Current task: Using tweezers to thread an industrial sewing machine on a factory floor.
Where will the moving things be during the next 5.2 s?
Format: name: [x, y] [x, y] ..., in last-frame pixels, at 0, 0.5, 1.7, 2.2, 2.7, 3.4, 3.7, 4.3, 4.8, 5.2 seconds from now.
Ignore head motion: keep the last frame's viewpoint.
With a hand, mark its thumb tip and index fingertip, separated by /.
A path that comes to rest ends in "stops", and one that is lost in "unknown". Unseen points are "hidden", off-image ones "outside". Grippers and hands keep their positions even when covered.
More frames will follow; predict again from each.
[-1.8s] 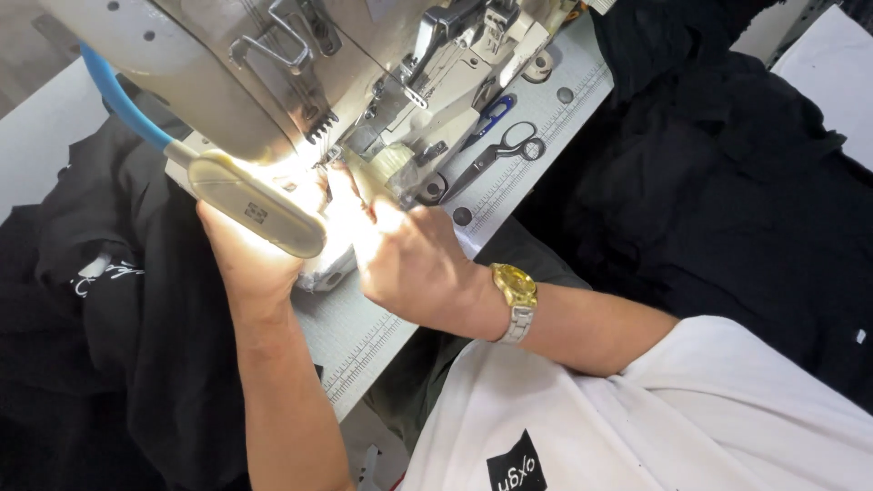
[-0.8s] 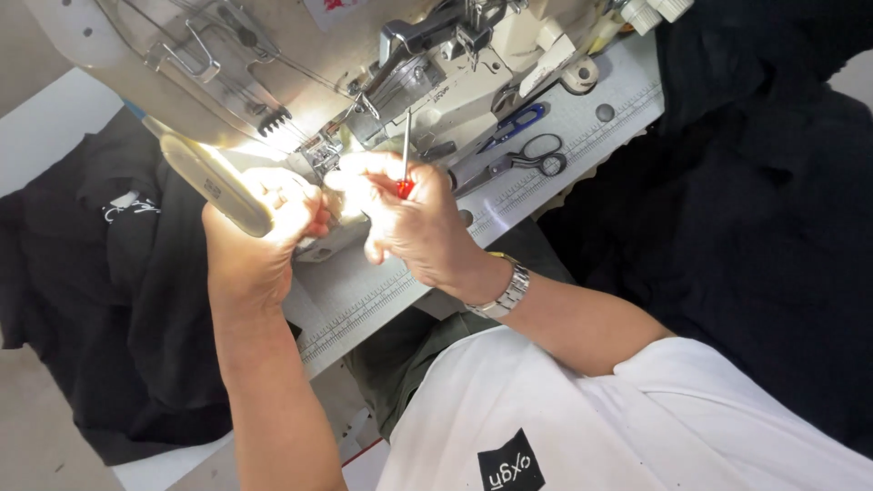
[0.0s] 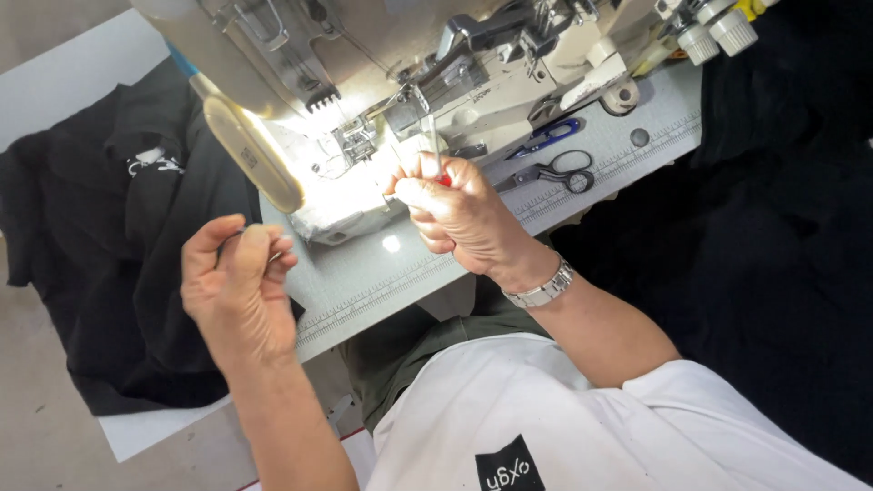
red-handled screwdriver: [441, 166] [446, 201] [442, 207] [443, 210] [444, 209] [449, 208] [599, 239] outside outside outside
left hand: [266, 231]/[233, 221] [283, 191]/[270, 182] outside outside outside outside unknown
right hand: [397, 182]/[407, 195] [411, 199]/[392, 196] [432, 206]/[421, 170] [430, 210]/[411, 177] [429, 209]/[412, 175] [428, 207]/[415, 170] [561, 212]/[546, 195] outside outside outside

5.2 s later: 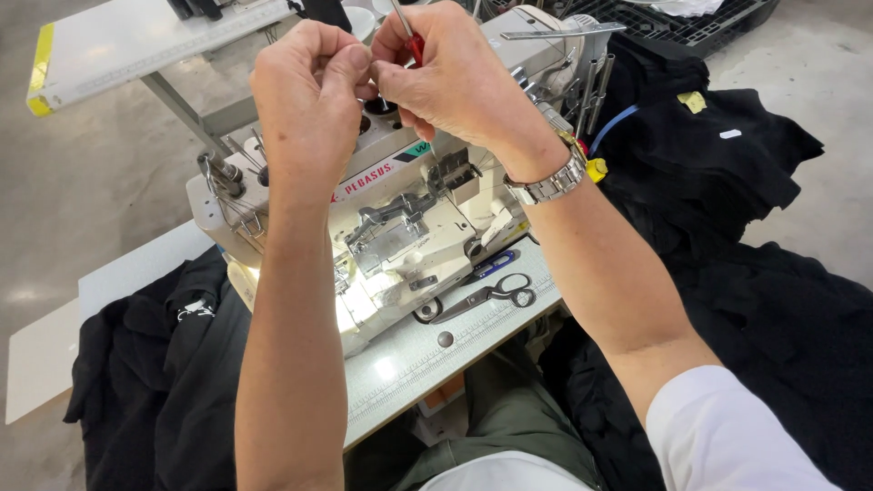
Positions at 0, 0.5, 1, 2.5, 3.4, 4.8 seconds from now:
thin sewing machine needle: [371, 74] hidden hidden hidden [374, 68] [177, 347]
left hand: [358, 54]/[368, 60] [349, 54]/[356, 70] [362, 55]/[372, 59] [364, 58]/[372, 70] [364, 64]/[376, 76] [97, 355]/[135, 362]
right hand: [377, 69]/[389, 86] [377, 80]/[394, 92] [392, 83]/[393, 89] [381, 62]/[386, 67] [391, 50]/[373, 67] [364, 60]/[378, 72]

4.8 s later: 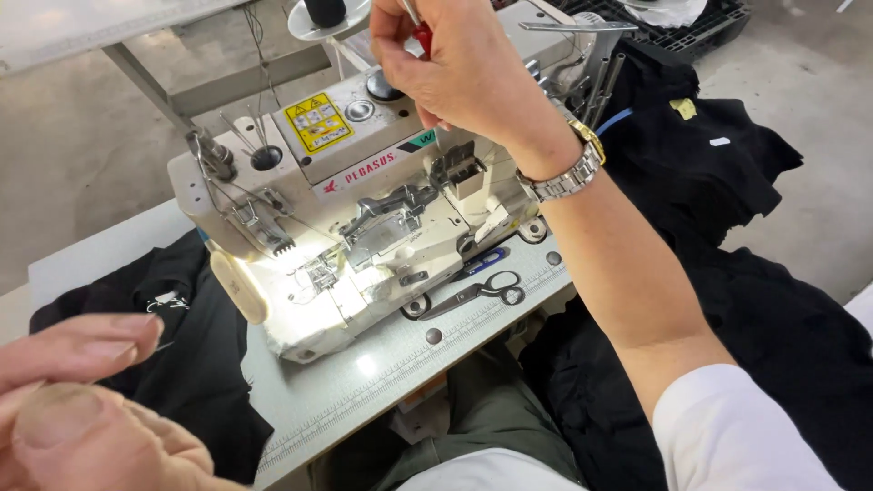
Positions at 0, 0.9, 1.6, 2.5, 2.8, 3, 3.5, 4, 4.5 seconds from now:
red-handled screwdriver: [420, 30] hidden [351, 304] [358, 296] [357, 296] [355, 297] stops
right hand: [376, 44]/[391, 58] [460, 146]/[466, 164] [346, 297]/[332, 291] [307, 306]/[337, 316] [307, 307]/[344, 317] [307, 311]/[347, 317] [299, 309]/[312, 318] [301, 312]/[328, 316] [298, 312]/[310, 321]

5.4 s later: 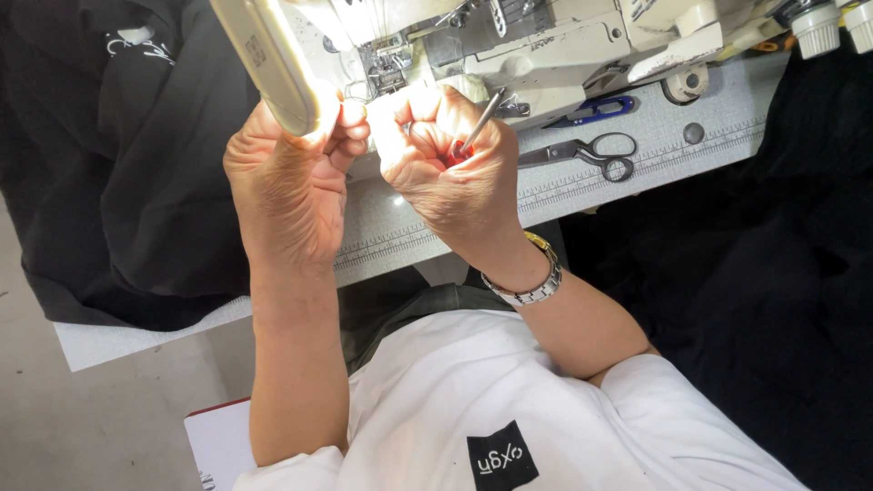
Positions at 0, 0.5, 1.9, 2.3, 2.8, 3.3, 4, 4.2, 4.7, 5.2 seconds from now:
red-handled screwdriver: [468, 143] [465, 129] [506, 158] [511, 133] [562, 143] [538, 145] [533, 151] [534, 150] [561, 146] [556, 153]
left hand: [332, 109]/[334, 107] [345, 106]/[341, 100] [317, 86]/[308, 102] [351, 59]/[320, 72] [367, 60]/[291, 85] [369, 63]/[295, 73] [373, 61]/[296, 95] [375, 63]/[313, 88] [386, 58]/[370, 70] [379, 66]/[346, 79]
right hand: [392, 129]/[426, 149] [390, 124]/[414, 152] [468, 121]/[444, 128] [498, 85]/[473, 111] [517, 107]/[492, 136] [469, 135]/[475, 164] [469, 140]/[473, 172] [469, 140]/[471, 172] [488, 138]/[502, 168] [486, 145]/[501, 171]

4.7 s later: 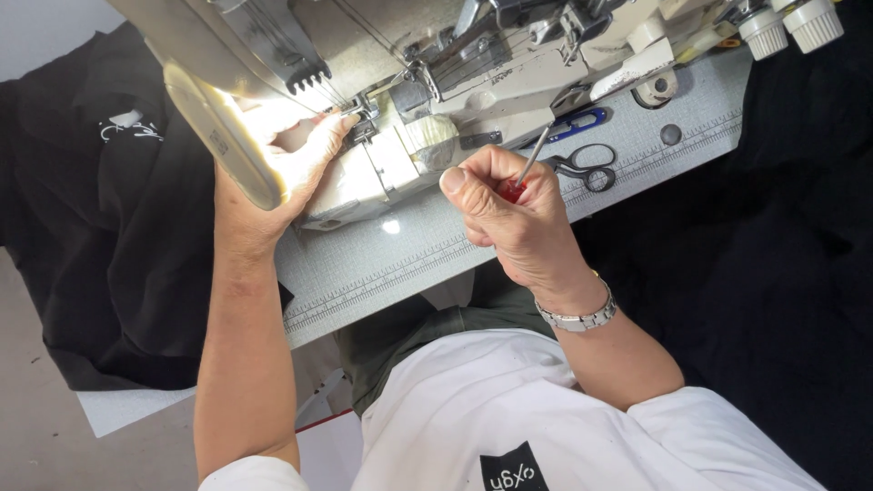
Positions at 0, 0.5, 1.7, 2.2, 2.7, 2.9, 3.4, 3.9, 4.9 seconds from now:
red-handled screwdriver: [520, 180] [517, 186] [621, 198] [614, 195] [606, 222] [421, 214] [383, 176] [382, 175] [368, 188]
left hand: [347, 117]/[334, 129] [342, 124]/[312, 141] [334, 122]/[266, 162] [349, 116]/[278, 162] [335, 117]/[277, 150] [335, 119]/[272, 153] [339, 122]/[268, 148] [338, 123]/[271, 129] [340, 127]/[278, 143]
right hand: [449, 181]/[467, 206] [449, 186]/[468, 208] [569, 174]/[568, 195] [569, 174]/[569, 198] [579, 201]/[604, 158] [419, 226]/[421, 197] [387, 186]/[375, 157] [385, 183]/[376, 156] [377, 198]/[371, 186]

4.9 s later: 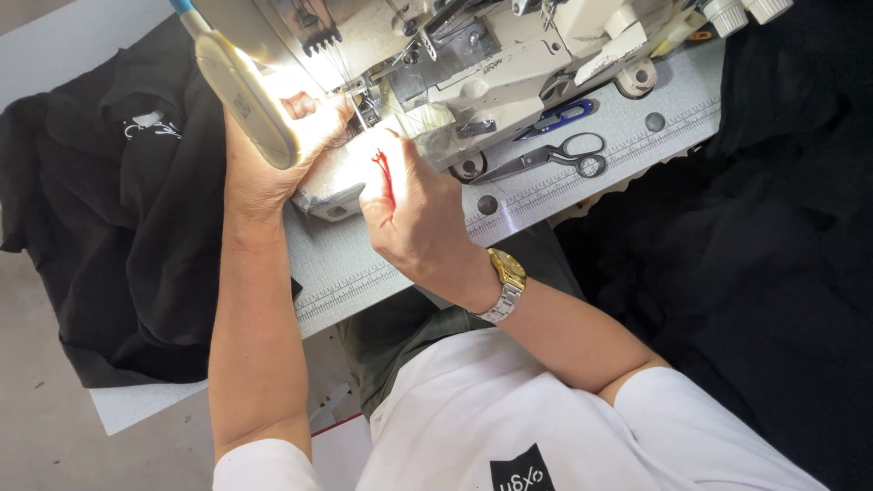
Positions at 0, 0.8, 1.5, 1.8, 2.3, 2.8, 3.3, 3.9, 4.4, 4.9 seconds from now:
red-handled screwdriver: [379, 154] [379, 145] [378, 147] [389, 144] [425, 134] [466, 134] [477, 141] [485, 152] [427, 152] [389, 129]
left hand: [352, 104]/[296, 118] [349, 107]/[295, 125] [351, 110]/[296, 120] [354, 104]/[298, 115] [347, 114]/[291, 133] [335, 105]/[272, 143] [351, 96]/[307, 135] [357, 104]/[301, 140] [413, 154]/[424, 139] [370, 104]/[373, 101]
right hand: [388, 165]/[382, 151] [387, 157]/[380, 130] [379, 154]/[361, 126] [391, 127]/[376, 116] [412, 138]/[417, 96] [445, 121]/[449, 144] [454, 122]/[471, 150] [462, 132]/[465, 158] [448, 173]/[439, 132] [404, 146]/[386, 112]

